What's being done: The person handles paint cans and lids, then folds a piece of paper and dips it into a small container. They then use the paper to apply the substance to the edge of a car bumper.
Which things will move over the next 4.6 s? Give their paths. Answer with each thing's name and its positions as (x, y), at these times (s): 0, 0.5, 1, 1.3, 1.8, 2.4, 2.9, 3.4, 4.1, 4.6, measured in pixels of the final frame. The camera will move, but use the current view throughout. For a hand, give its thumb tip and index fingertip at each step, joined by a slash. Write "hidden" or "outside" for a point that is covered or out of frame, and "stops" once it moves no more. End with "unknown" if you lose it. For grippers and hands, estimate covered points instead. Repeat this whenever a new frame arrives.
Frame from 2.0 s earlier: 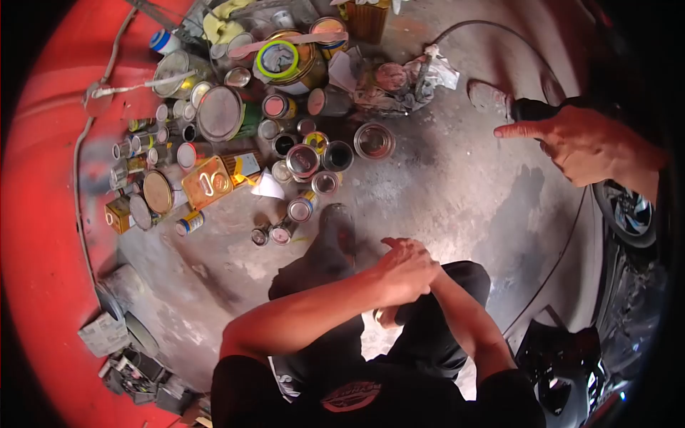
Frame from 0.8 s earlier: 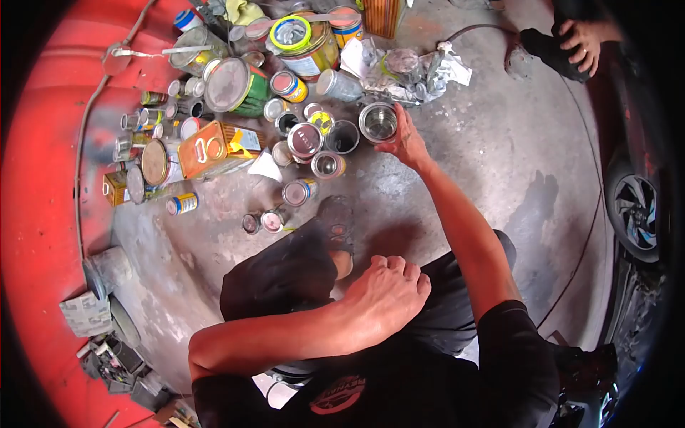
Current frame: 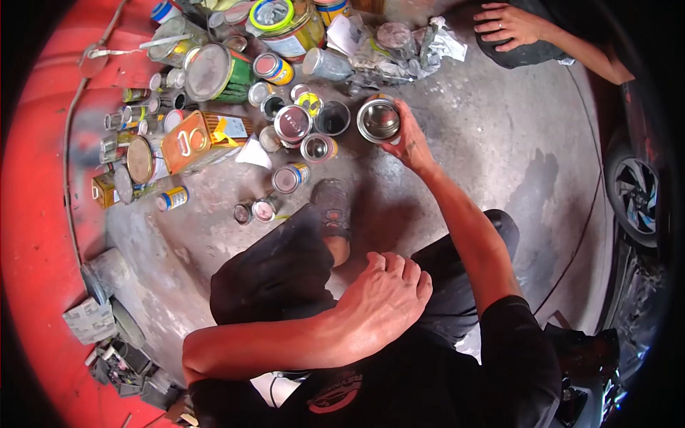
small round metal lid: hidden hidden hidden hidden hidden (281, 91) (340, 164) (375, 223) (385, 222) (367, 173)
left hand: (393, 295)/(417, 267) (328, 184)/(323, 142) (298, 86)/(296, 87) (301, 87)/(298, 84) (295, 90)/(297, 83) (268, 92)/(268, 83) (331, 177)/(332, 148) (386, 255)/(364, 185) (377, 243)/(387, 192) (378, 200)/(367, 147)
right hand: (381, 140)/(398, 96) (382, 134)/(410, 94) (384, 132)/(410, 94) (387, 135)/(410, 94) (386, 135)/(409, 94) (393, 127)/(421, 88) (355, 151)/(334, 144) (372, 218)/(357, 201) (442, 108)/(436, 93) (419, 77)/(416, 73)

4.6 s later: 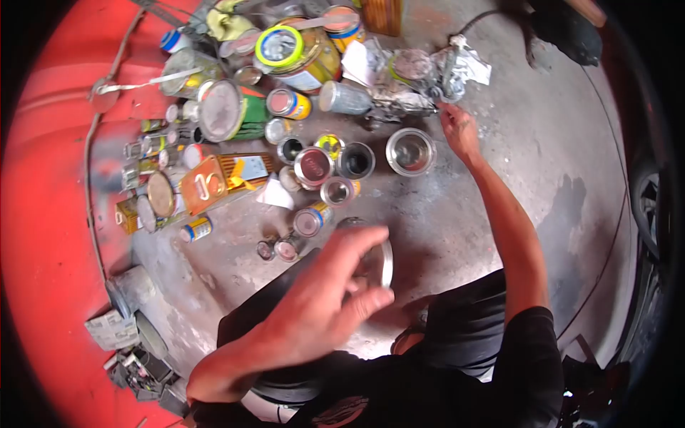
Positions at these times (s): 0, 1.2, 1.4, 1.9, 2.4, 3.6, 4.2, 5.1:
open paint can with blue and orange label: (410, 152) (410, 152) (410, 152) (410, 152) (410, 152) (410, 152) (405, 149) (575, 221)
small round metal lid: (380, 263) (298, 294) (298, 297) (268, 292) (190, 246) (227, 243) (243, 237) (446, 273)
left hand: (389, 294)/(381, 232) (328, 327)/(291, 268) (331, 334)/(292, 273) (301, 325)/(258, 260) (151, 248)/(185, 198) (185, 243)/(211, 179) (194, 229)/(231, 177) (391, 245)/(455, 221)
right hand: (443, 111)/(439, 106) (282, 44)/(278, 37) (301, 44)/(297, 40) (295, 51)/(290, 50) (281, 51)/(267, 41) (376, 206)/(374, 202) (391, 177)/(427, 132) unknown

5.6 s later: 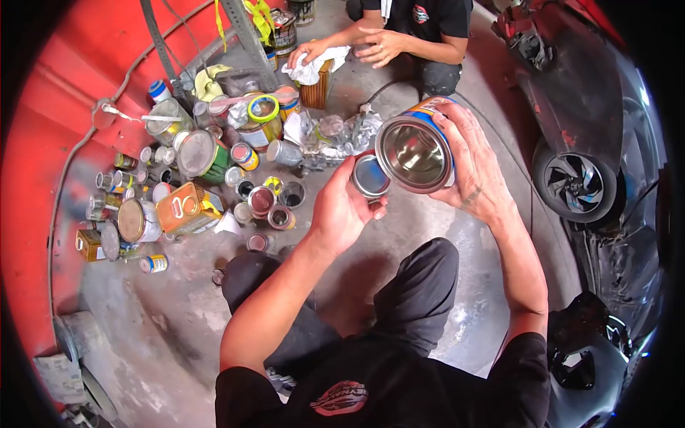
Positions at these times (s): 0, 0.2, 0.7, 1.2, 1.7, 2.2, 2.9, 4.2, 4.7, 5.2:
open paint can with blue and orange label: (417, 150) (413, 148) (400, 142) (395, 137) (394, 135) (392, 133) hidden (391, 125) (384, 140) (334, 179)
small round metal lid: (370, 177) (371, 176) (367, 174) (365, 171) (367, 171) hidden hidden (360, 166) (337, 167) (284, 175)
right hand: (429, 182)/(437, 109) (426, 182)/(429, 107) (412, 175)/(413, 106) (409, 171)/(405, 107) unknown

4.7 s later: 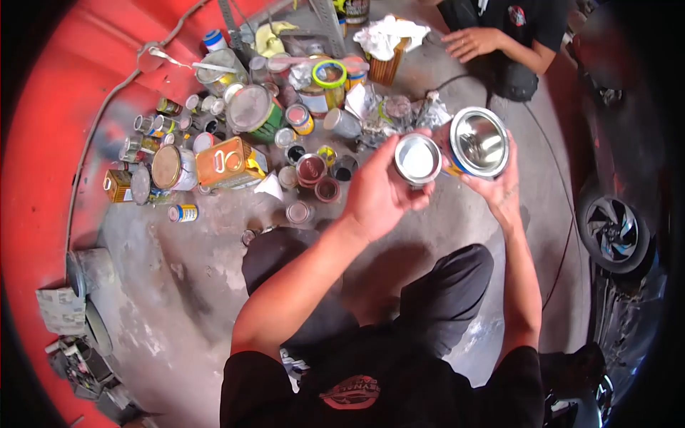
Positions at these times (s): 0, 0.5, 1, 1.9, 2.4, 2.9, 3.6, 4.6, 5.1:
open paint can with blue and orange label: (475, 143) (393, 166) (382, 170) stops
small round metal lid: (417, 158) (360, 155) (345, 169) (365, 158) (331, 149) (233, 158) (200, 173) (205, 170) (205, 170)
left hand: (390, 132)/(425, 131) (324, 131)/(366, 118) (309, 150)/(344, 131) (327, 148)/(351, 125) (276, 167)/(306, 149) (309, 248)/(266, 199) (270, 197)/(216, 156) (386, 266)/(397, 230) (326, 245)/(323, 238)
right hand: (462, 174)/(500, 123) (385, 182)/(410, 153) (378, 187)/(401, 156) (376, 185)/(354, 128) (341, 173)/(309, 113) (241, 169)/(218, 145) (209, 176)/(186, 163) (345, 209)/(349, 214) (318, 212)/(317, 216)

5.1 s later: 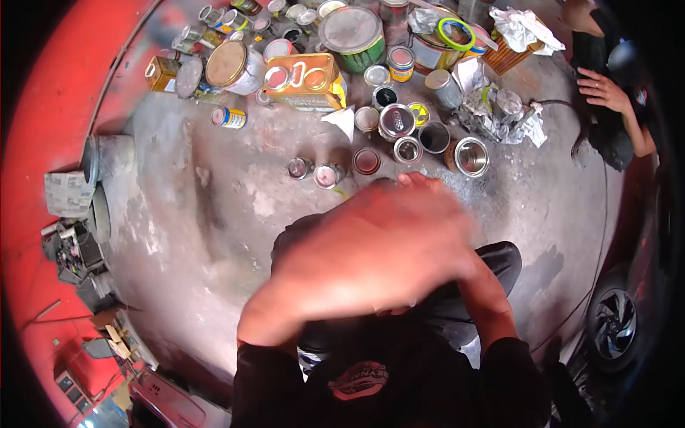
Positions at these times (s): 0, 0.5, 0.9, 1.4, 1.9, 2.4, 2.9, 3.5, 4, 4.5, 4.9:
white paper cone strainer: (340, 120) (341, 121) (330, 139) (389, 163) (432, 209) (460, 231) (471, 221) (472, 207) (461, 200) (445, 186) (433, 170)
left hand: (454, 255)/(448, 241) (350, 128)/(345, 134) (322, 137)/(324, 143) (354, 139)/(369, 145) (432, 157)/(429, 157) (476, 192)/(468, 192) (488, 182)/(485, 173) (479, 173)/(477, 172) (459, 158)/(460, 155) (428, 149)/(436, 142) (431, 162)/(434, 136)
right hand: (401, 177)/(397, 180) (443, 221)/(442, 210) (409, 199)/(408, 182) (425, 137)/(422, 129) (464, 169)/(462, 157) (488, 189)/(487, 181) (497, 179)/(490, 168) (498, 162)/(488, 154) (489, 156)/(482, 145) (473, 146)/(472, 133) (468, 145)/(465, 132)

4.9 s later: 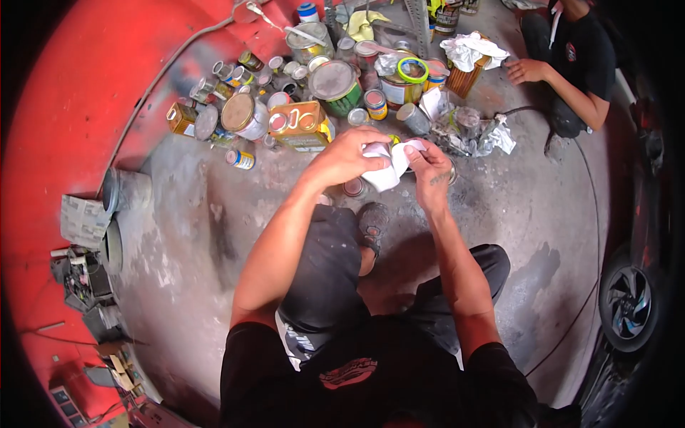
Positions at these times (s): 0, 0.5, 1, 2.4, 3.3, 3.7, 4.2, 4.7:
white paper cone strainer: (385, 166) (384, 171) (329, 150) (321, 170) stops
left hand: (380, 159)/(383, 142) (393, 156)/(392, 153) (333, 126)/(334, 127) unknown
right hand: (409, 145)/(409, 137) (409, 137)/(407, 130) (440, 136)/(436, 133) unknown

